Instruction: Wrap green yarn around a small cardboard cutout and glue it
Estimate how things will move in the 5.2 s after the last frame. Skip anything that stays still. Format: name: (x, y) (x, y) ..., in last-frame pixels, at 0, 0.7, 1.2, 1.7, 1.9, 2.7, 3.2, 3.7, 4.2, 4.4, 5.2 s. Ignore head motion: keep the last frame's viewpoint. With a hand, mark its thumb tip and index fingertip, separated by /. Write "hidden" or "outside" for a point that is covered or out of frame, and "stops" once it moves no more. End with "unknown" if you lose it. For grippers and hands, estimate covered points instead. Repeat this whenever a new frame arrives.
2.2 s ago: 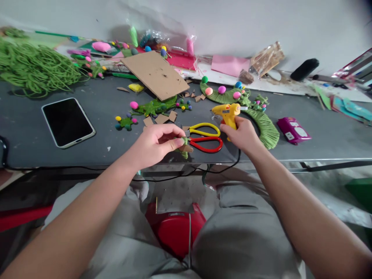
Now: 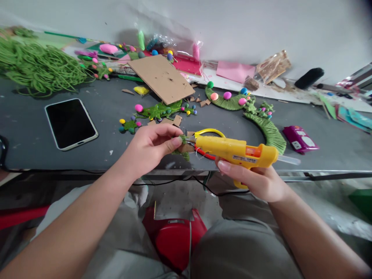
small cardboard cutout wrapped in green yarn: (185, 146) (184, 145) (181, 141) (182, 144) (180, 136) (183, 142) (188, 149) (191, 151) stops
yellow hot glue gun: (241, 153) (240, 153) (251, 144) (243, 125) (241, 123) (234, 123) stops
left hand: (189, 140)/(182, 138) (187, 141)/(182, 138) (180, 137)/(177, 135) (180, 138)/(179, 136) (179, 131)/(179, 131) (181, 135)/(182, 134) (188, 143)/(190, 141) (190, 146)/(191, 144) stops
right hand: (220, 164)/(219, 170) (219, 164)/(220, 172) (230, 153)/(224, 151) (231, 131)/(235, 133) (230, 133)/(234, 132) (227, 152)/(236, 158) (199, 148)/(192, 136) (200, 149)/(198, 150) (200, 150)/(198, 151) (199, 150)/(198, 149) (201, 151)/(201, 154)

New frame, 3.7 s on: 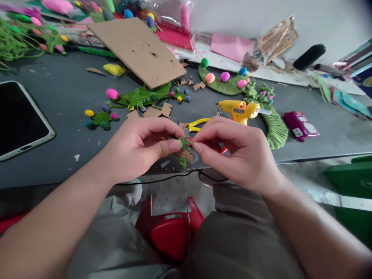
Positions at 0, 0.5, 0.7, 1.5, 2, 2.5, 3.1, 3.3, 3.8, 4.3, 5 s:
left hand: (184, 144)/(185, 141) (184, 143)/(184, 141) (185, 145)/(186, 142) (186, 145)/(188, 142) (184, 144)/(185, 141) (186, 148)/(189, 148) (187, 155)/(189, 143) (188, 154)/(190, 143) (190, 156)/(191, 144) (191, 149)/(190, 147) (191, 149)/(191, 146)
right hand: (197, 149)/(195, 150) (197, 149)/(195, 151) (196, 150)/(194, 148) (198, 150)/(198, 154) (198, 150)/(195, 150) (193, 151)/(190, 146) (192, 152)/(187, 144) (193, 150)/(187, 143) (192, 154)/(187, 143) (197, 152)/(189, 145) (199, 151)/(189, 144)

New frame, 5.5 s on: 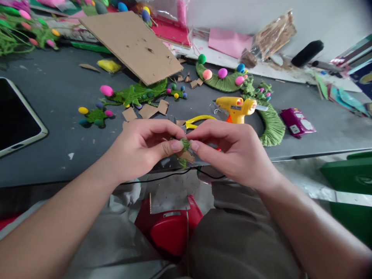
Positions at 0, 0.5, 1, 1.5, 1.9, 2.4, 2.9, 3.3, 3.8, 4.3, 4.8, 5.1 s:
small cardboard cutout wrapped in green yarn: (185, 152) (186, 150) (186, 150) (184, 142) (178, 134) (177, 133) (177, 133) (182, 137) (141, 120) (120, 119) (118, 123) (118, 123)
left hand: (186, 144)/(187, 142) (188, 145)/(189, 143) (188, 145)/(190, 143) (186, 138)/(183, 135) (181, 130)/(177, 128) (178, 130)/(177, 128) (179, 131)/(177, 128) (182, 132)/(178, 131) (139, 112)/(139, 106) (117, 123)/(120, 108) (74, 127)/(73, 122) (87, 130)/(91, 117)
right hand: (192, 146)/(185, 142) (194, 148)/(186, 145) (194, 148)/(186, 145) (200, 150)/(185, 135) (187, 165)/(176, 129) (181, 171)/(171, 130) (180, 173)/(170, 133) (199, 135)/(185, 126) (200, 131)/(203, 150) (191, 147)/(191, 152) (192, 150)/(193, 155) (183, 155)/(186, 161)

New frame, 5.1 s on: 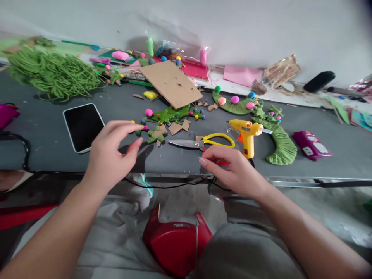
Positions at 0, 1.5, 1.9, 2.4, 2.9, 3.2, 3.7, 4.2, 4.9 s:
small cardboard cutout wrapped in green yarn: (157, 135) (158, 132) (160, 133) (162, 134) (186, 148) (193, 144) (184, 139) (187, 134) (187, 132)
yellow hot glue gun: (247, 131) (247, 131) (247, 131) (247, 131) (247, 131) (247, 131) (247, 131) (244, 130) (226, 147)
left hand: (140, 139)/(143, 130) (155, 137)/(154, 122) (158, 139)/(159, 123) (159, 138)/(163, 124) (187, 154)/(188, 142) (193, 144)/(190, 144) (189, 141)/(187, 139) (192, 139)/(190, 138) (192, 136)/(190, 136)
right hand: (203, 162)/(204, 168) (212, 158)/(213, 163) (206, 158)/(206, 164) (206, 159)/(205, 162) (196, 150)/(193, 147) (199, 146)/(197, 148) (231, 151)/(254, 165) (235, 141)/(236, 143) (213, 157)/(214, 158)

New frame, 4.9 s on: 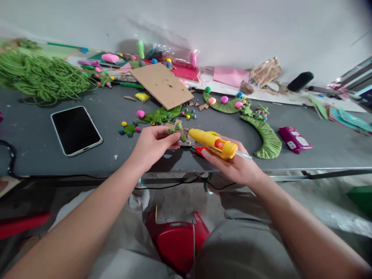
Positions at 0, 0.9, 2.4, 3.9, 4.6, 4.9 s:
yellow hot glue gun: (213, 143) (210, 143) (209, 146) (213, 146) (235, 124) (238, 123)
right hand: (203, 153)/(205, 155) (201, 154)/(208, 159) (200, 156)/(205, 160) (202, 155)/(217, 163) (224, 130)/(233, 139) (228, 131)/(235, 136)

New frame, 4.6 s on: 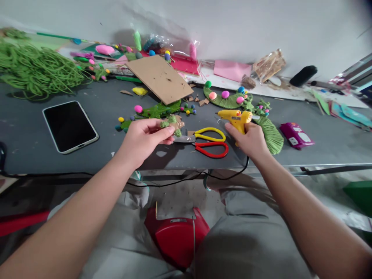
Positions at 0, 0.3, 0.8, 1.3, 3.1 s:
small cardboard cutout wrapped in green yarn: (173, 126) (177, 130) (183, 136) (194, 145) (174, 121)
left hand: (175, 130)/(175, 130) (178, 135)/(178, 134) (176, 140)/(185, 135) (186, 147)/(195, 143) (177, 128)/(174, 127)
right hand: (225, 126)/(234, 135) (229, 127)/(236, 132) (238, 143)/(240, 143) (204, 149)/(200, 146) unknown

